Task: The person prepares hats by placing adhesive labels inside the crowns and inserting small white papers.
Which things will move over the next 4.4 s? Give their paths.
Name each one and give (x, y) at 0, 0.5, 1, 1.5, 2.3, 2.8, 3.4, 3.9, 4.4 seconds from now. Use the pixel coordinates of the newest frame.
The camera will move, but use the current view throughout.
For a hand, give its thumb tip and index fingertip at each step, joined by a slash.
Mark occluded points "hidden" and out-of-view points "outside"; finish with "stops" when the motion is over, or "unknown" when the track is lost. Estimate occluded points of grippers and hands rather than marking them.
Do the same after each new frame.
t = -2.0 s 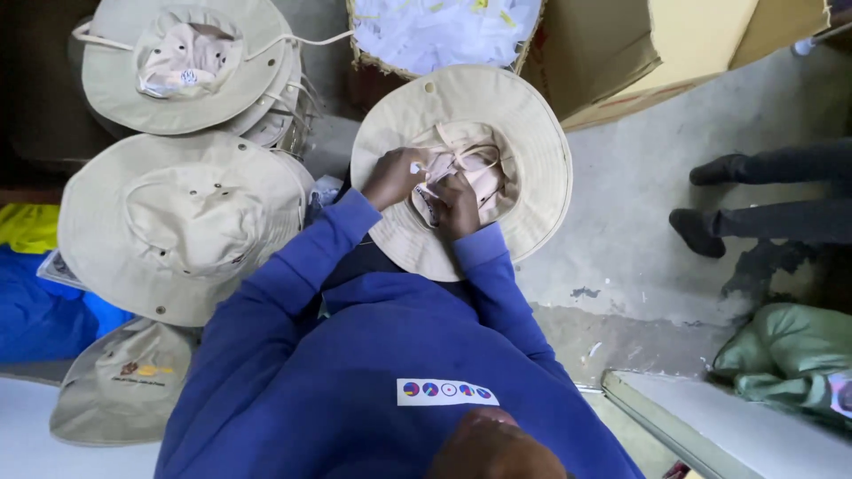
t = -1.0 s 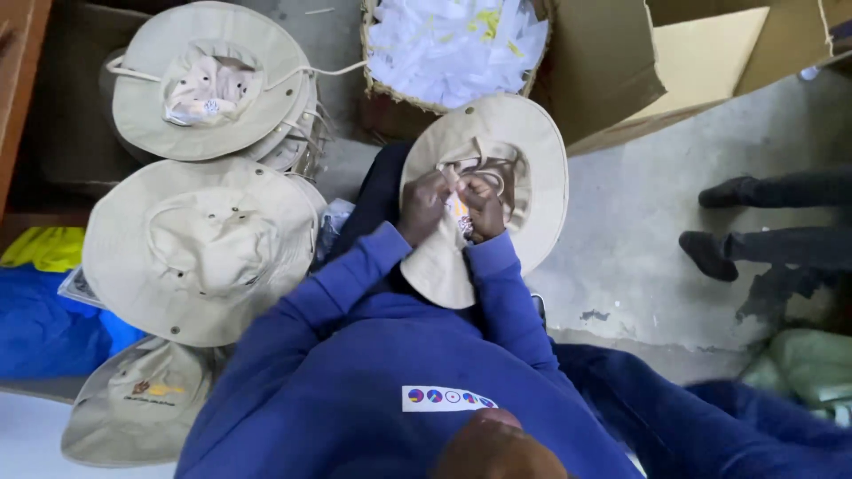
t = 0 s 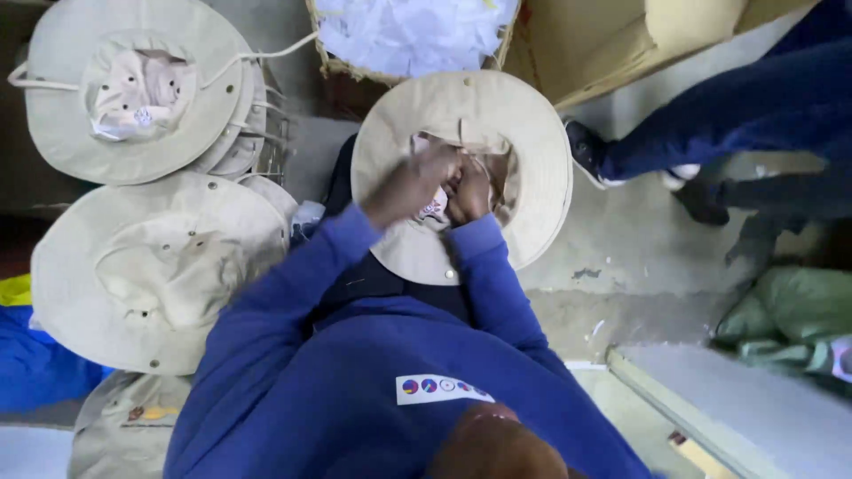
beige brimmed hat: (462, 176) (436, 178) (437, 186) (358, 132) (163, 100) (154, 66) stops
beige brimmed hat: (160, 273) (160, 273) (160, 273) (160, 273) (160, 273) (155, 279) (387, 194) (409, 202) (421, 199)
left hand: (452, 170)/(459, 161) (430, 181)/(427, 181) (296, 91)/(281, 20) (358, 135)/(357, 123) (156, 85)/(162, 94) (166, 282)/(160, 261) (350, 266)/(337, 261) (388, 206)/(388, 183) (454, 209)/(452, 193)
right hand: (459, 151)/(457, 164) (465, 35)/outside (499, 113)/(525, 125) (438, 124)/(476, 118) (274, 147)/(277, 139) (254, 212)/(265, 209) (506, 232)/(494, 211) (397, 307)/(388, 297) (428, 288)/(418, 280)

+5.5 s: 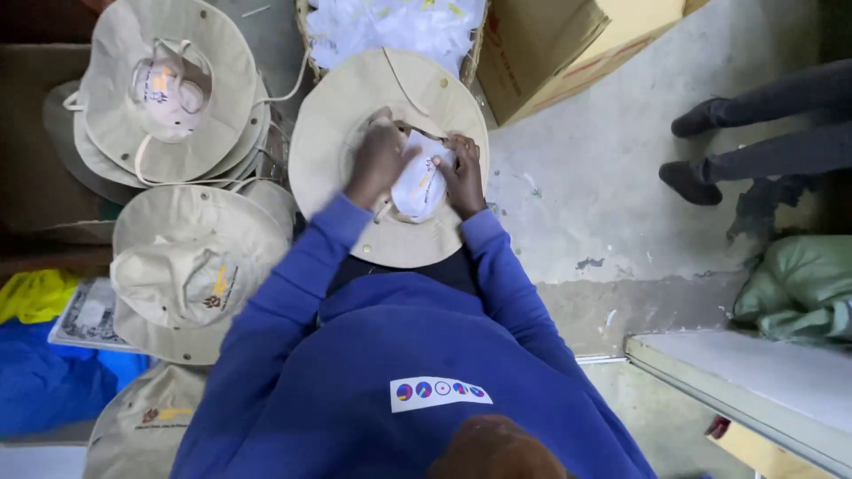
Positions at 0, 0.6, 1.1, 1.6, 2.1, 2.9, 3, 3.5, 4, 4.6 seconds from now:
beige brimmed hat: (390, 157) (391, 161) (388, 154) (395, 150) (392, 154) (388, 152) (390, 150) (396, 157) (400, 160) (417, 173)
white paper piece: (418, 176) (422, 176) (496, 289) (422, 156) (419, 158) (430, 160) (430, 154) (426, 86) hidden hidden
white paper strip: hidden hidden hidden hidden (442, 154) (452, 182) (461, 166) (433, 118) hidden hidden
left hand: (411, 136)/(404, 132) (425, 154)/(423, 158) (506, 269)/(510, 272) (438, 170)/(429, 156) (431, 164)/(426, 155) (438, 176)/(427, 168) (428, 168)/(422, 162) (442, 95)/(434, 98) (410, 51)/(406, 64) (396, 188)/(393, 192)
right hand: (432, 157)/(442, 143) (422, 166)/(440, 144) (423, 161)/(435, 147) (440, 152)/(439, 157) (440, 162)/(451, 157) (451, 171)/(449, 170) (458, 165)/(455, 163) (462, 127)/(459, 111) (431, 161)/(427, 145) (439, 196)/(447, 198)

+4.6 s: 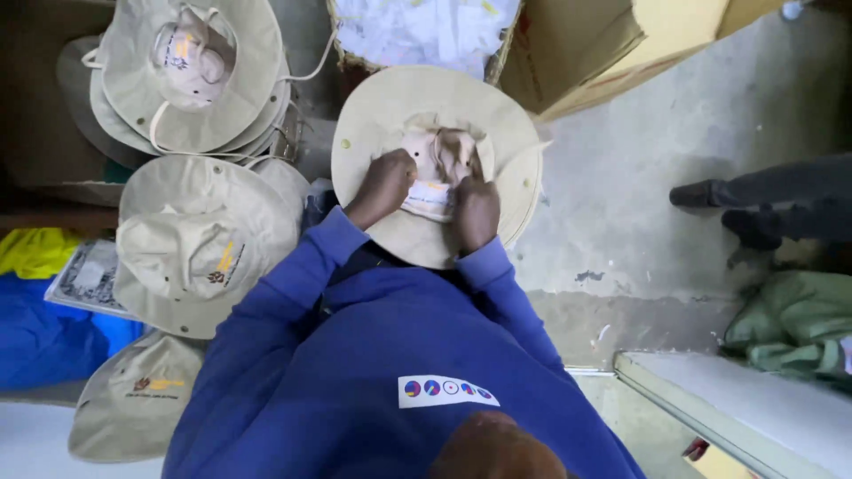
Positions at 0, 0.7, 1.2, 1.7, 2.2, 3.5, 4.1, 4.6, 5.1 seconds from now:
beige brimmed hat: (437, 165) (418, 162) (409, 158) (402, 159) (403, 158) (407, 143) (400, 131) (404, 130) (406, 141)
left hand: (413, 178)/(409, 181) (380, 168)/(380, 161) (372, 166)/(367, 170) (375, 172)/(365, 169) (371, 165)/(373, 160) (383, 142)/(382, 141) (364, 142)/(361, 133) (412, 192)/(415, 191) (414, 199)/(407, 176)
right hand: (454, 191)/(462, 194) (391, 154)/(387, 165) (375, 149)/(377, 159) (360, 158)/(375, 164) (362, 149)/(372, 157) (374, 136)/(372, 135) (365, 129)/(375, 140) (390, 119)/(384, 128) (400, 156)/(404, 160)

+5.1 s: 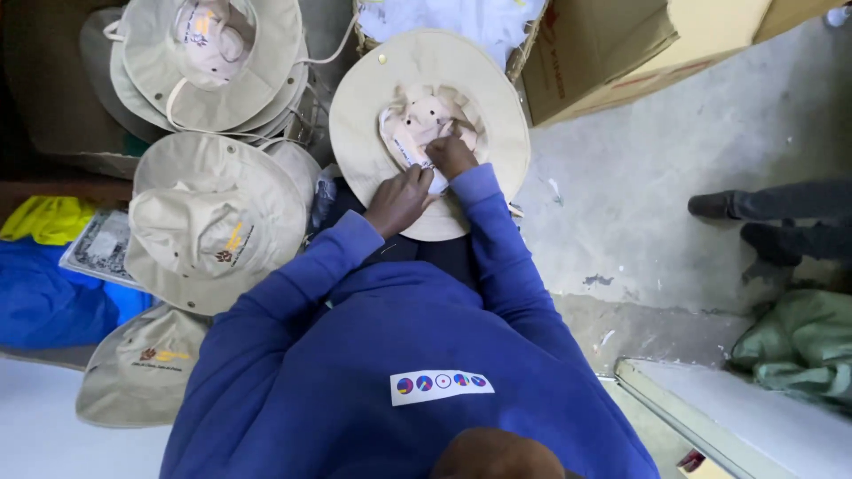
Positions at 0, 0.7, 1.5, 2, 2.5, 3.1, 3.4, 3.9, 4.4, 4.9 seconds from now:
beige brimmed hat: (429, 134) (430, 140) (426, 162) (425, 161) (422, 167) (496, 78) (471, 155) (488, 139) (545, 132) (514, 148)
left hand: (434, 195)/(428, 171) (420, 156)/(421, 164) (437, 195)/(426, 192) (422, 208)/(418, 203) (423, 192)/(419, 199) (423, 154)/(433, 147) (439, 147)/(438, 135) (455, 153)/(443, 156) (480, 249)/(485, 254) outside
right hand: (421, 149)/(424, 153) (427, 153)/(428, 159) (437, 167)/(431, 183) (421, 187)/(419, 192) (414, 172)/(411, 178) (478, 119)/(472, 131) (464, 126)/(468, 151) (453, 131)/(470, 114) (531, 78)/(548, 98) (474, 113)/(490, 137)

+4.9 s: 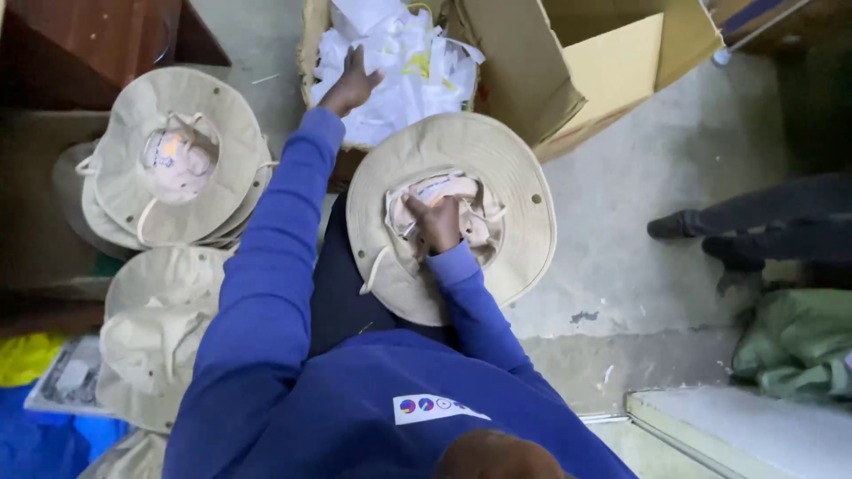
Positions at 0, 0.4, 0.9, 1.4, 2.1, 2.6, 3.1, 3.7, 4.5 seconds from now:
beige brimmed hat: (451, 218) (448, 224) (445, 231) (442, 241) (448, 225) (231, 104) (180, 151) stops
beige brimmed hat: (160, 338) (160, 338) (160, 338) (160, 338) (160, 338) (160, 338) (174, 346) (333, 200) (441, 224)
left hand: (379, 67)/(361, 46) (437, 178)/(429, 178) (438, 175)/(434, 178) (384, 78)/(362, 54) (405, 213)/(397, 198) (65, 145)/(34, 144) (206, 320)/(193, 297) (329, 254)/(310, 245) (433, 253)/(442, 242)
right hand: (404, 197)/(421, 216) (394, 198)/(406, 206) (404, 196)/(408, 184) (404, 197)/(408, 192) (388, 231)/(396, 206) (382, 247)/(371, 240) (413, 253)/(405, 253) (459, 228)/(473, 221) (494, 286)/(484, 279)

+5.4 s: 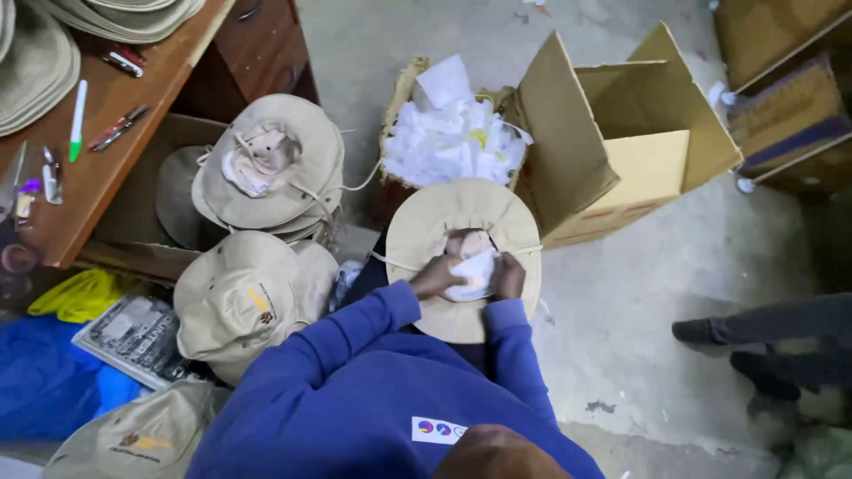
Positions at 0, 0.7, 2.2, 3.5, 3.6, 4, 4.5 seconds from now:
beige brimmed hat: (463, 259) (463, 267) (465, 253) (484, 250) (484, 251) (487, 262) (496, 261)
white paper piece: (471, 274) (480, 282) (469, 277) (457, 279) (464, 270) (461, 237) (463, 242)
left hand: (468, 282)/(468, 269) (461, 301)/(464, 275) (463, 263)/(466, 250) (468, 244)/(475, 241) (461, 239)/(472, 234) (457, 249)/(453, 239) (458, 258)/(454, 256)
right hand: (498, 254)/(496, 257) (501, 267)/(500, 276) (504, 275)/(501, 275) (463, 256)/(466, 256) stops

